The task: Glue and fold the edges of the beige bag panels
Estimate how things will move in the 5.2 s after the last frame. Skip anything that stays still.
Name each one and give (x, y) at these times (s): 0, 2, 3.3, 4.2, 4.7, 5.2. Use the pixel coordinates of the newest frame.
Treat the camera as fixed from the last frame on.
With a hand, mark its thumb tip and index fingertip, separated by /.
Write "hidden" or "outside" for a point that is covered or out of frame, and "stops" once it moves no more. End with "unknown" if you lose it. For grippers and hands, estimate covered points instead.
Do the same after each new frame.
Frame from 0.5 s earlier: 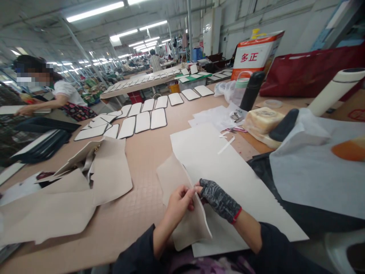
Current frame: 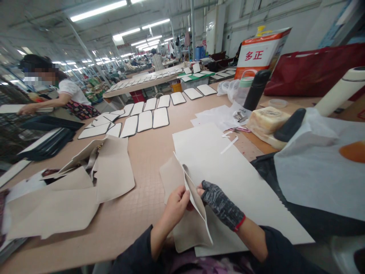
beige bag panel: (187, 204) (197, 203) (203, 205) (204, 203) (203, 207) (200, 211)
left hand: (190, 191)/(188, 199) (176, 173)/(180, 169) (194, 185)/(197, 186) (205, 182)/(206, 183) (214, 186)/(211, 187) (196, 187)/(195, 189)
right hand: (195, 190)/(200, 195) (211, 184)/(200, 179) (217, 181)/(214, 178) (228, 178)/(224, 172) unknown

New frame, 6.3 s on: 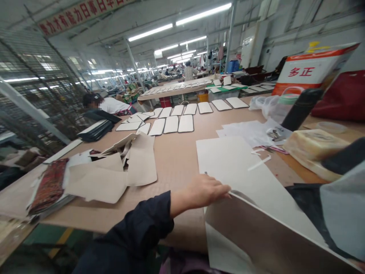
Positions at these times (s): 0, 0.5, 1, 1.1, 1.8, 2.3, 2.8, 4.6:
beige bag panel: (141, 160) (143, 159) (173, 161) (193, 177) (208, 198) (207, 198) (206, 198) (237, 195)
left hand: (227, 197)/(225, 190) (140, 164)/(133, 160) (161, 163)/(161, 161) (179, 173)/(180, 171) (224, 196)/(222, 189) (222, 194)/(220, 188) (227, 192)/(222, 193) (210, 173)/(217, 168)

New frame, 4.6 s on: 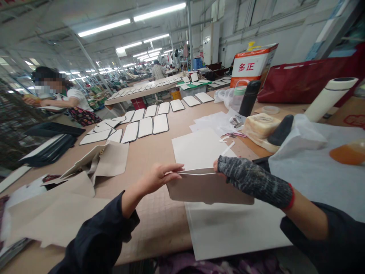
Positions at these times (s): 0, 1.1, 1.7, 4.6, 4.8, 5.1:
beige bag panel: (208, 187) (205, 195) (201, 197) hidden hidden hidden
beige bag panel: (112, 159) (112, 159) (112, 159) (118, 155) (153, 163) (200, 202)
left hand: (179, 175)/(186, 168) (185, 183)/(187, 187) (187, 184)/(192, 184) (115, 158)/(116, 158) (150, 173)/(149, 171) (198, 249)/(202, 235)

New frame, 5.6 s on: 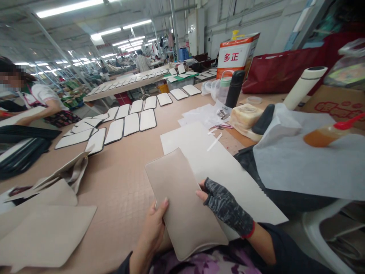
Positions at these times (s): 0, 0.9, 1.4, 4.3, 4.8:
beige bag panel: (184, 204) (194, 213) (197, 213) hidden hidden
beige bag panel: (47, 234) (47, 234) (47, 234) (167, 188) (166, 195)
left hand: (170, 199)/(169, 191) (175, 211)/(177, 201) (181, 215)/(183, 208) (172, 201)/(171, 195) unknown
right hand: (199, 189)/(196, 187) (201, 176)/(201, 172) (201, 171)/(203, 172) (177, 191)/(176, 194) unknown

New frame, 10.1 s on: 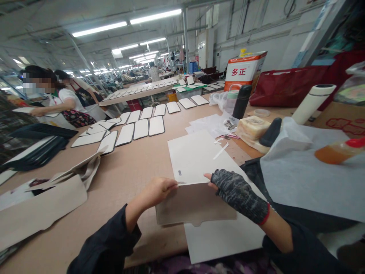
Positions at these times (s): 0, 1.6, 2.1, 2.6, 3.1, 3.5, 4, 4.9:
beige bag panel: (43, 209) (93, 184) (178, 197) (188, 194) (189, 207) (182, 215) (183, 201) (196, 207)
left hand: (175, 187)/(177, 190) (89, 197)/(91, 194) (159, 199)/(158, 197) (167, 193)/(165, 187) (178, 196)/(175, 188) (187, 193)/(184, 202) (182, 184)/(182, 193) (170, 189)/(177, 185)
right hand: (211, 184)/(209, 182) (206, 195)/(204, 186) (205, 179)/(203, 175) (199, 190)/(199, 185) (195, 191)/(196, 197) (192, 198)/(192, 202) (192, 198)/(197, 182) (216, 192)/(207, 181)

